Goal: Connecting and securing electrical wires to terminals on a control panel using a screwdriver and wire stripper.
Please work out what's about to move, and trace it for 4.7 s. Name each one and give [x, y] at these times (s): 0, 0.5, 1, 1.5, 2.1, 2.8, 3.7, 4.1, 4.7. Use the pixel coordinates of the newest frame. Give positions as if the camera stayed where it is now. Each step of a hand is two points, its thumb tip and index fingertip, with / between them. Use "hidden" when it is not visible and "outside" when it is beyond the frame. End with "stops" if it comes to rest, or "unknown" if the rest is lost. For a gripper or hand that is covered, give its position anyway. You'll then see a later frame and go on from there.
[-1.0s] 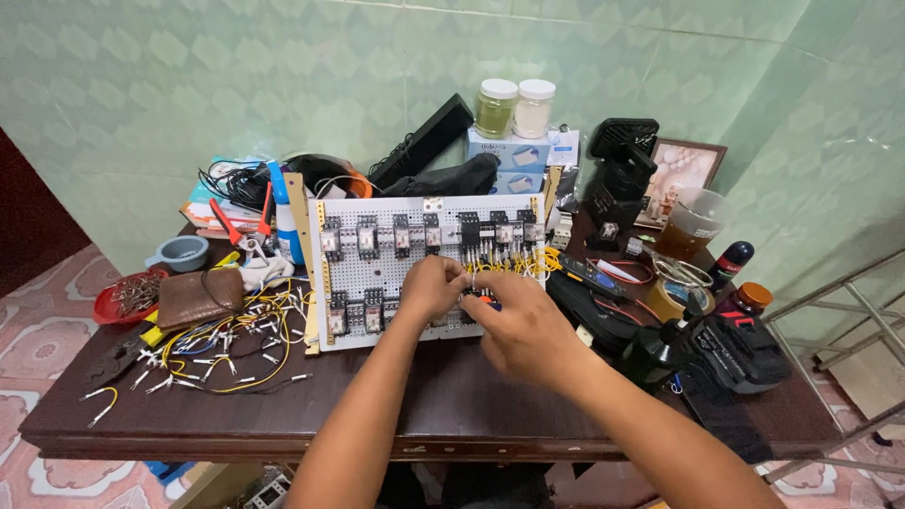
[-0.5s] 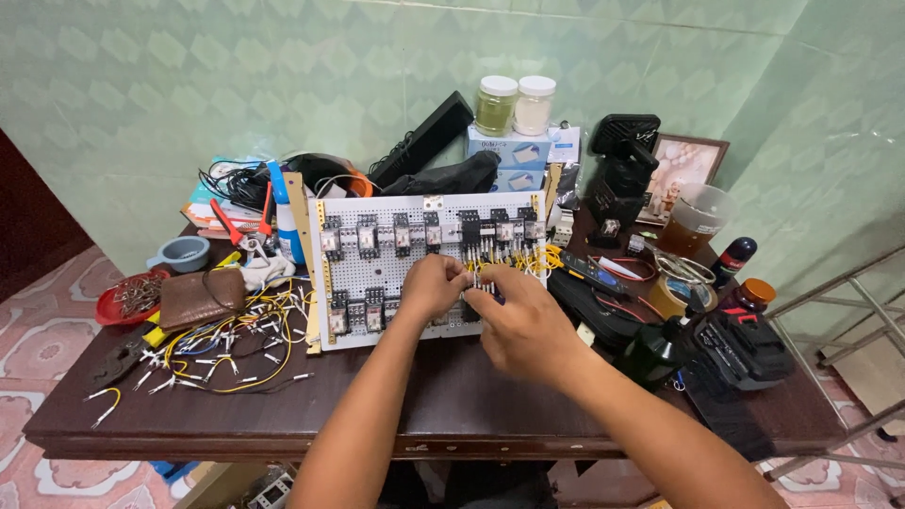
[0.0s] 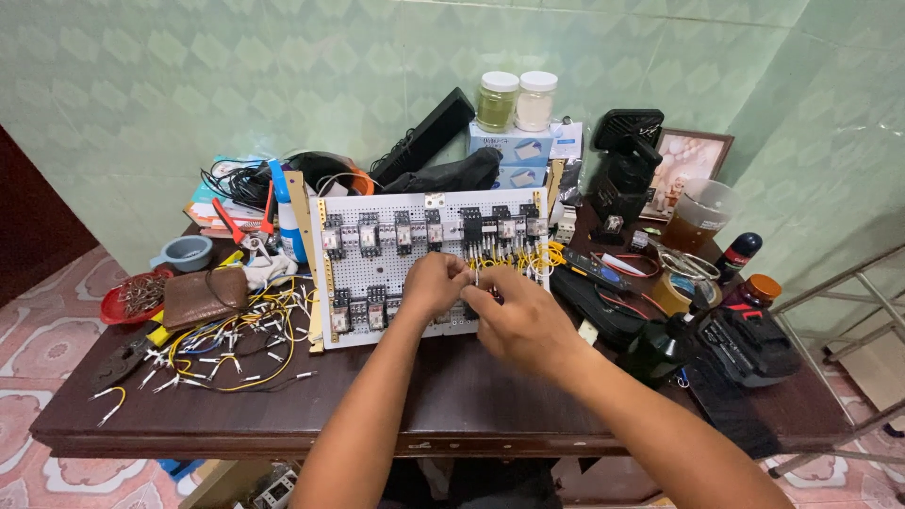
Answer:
orange and blue screwdriver: [495, 294] [496, 301] [493, 298] [493, 300] [518, 308] [509, 302] [493, 300] [510, 307] [493, 298]
right hand: [484, 303]/[461, 290] [482, 310]/[471, 303] [482, 312]/[480, 307] [494, 312]/[489, 307] [526, 310]/[519, 304] [514, 306]/[509, 303] [495, 311]/[493, 309] [498, 317]/[481, 305] [489, 313]/[489, 301]

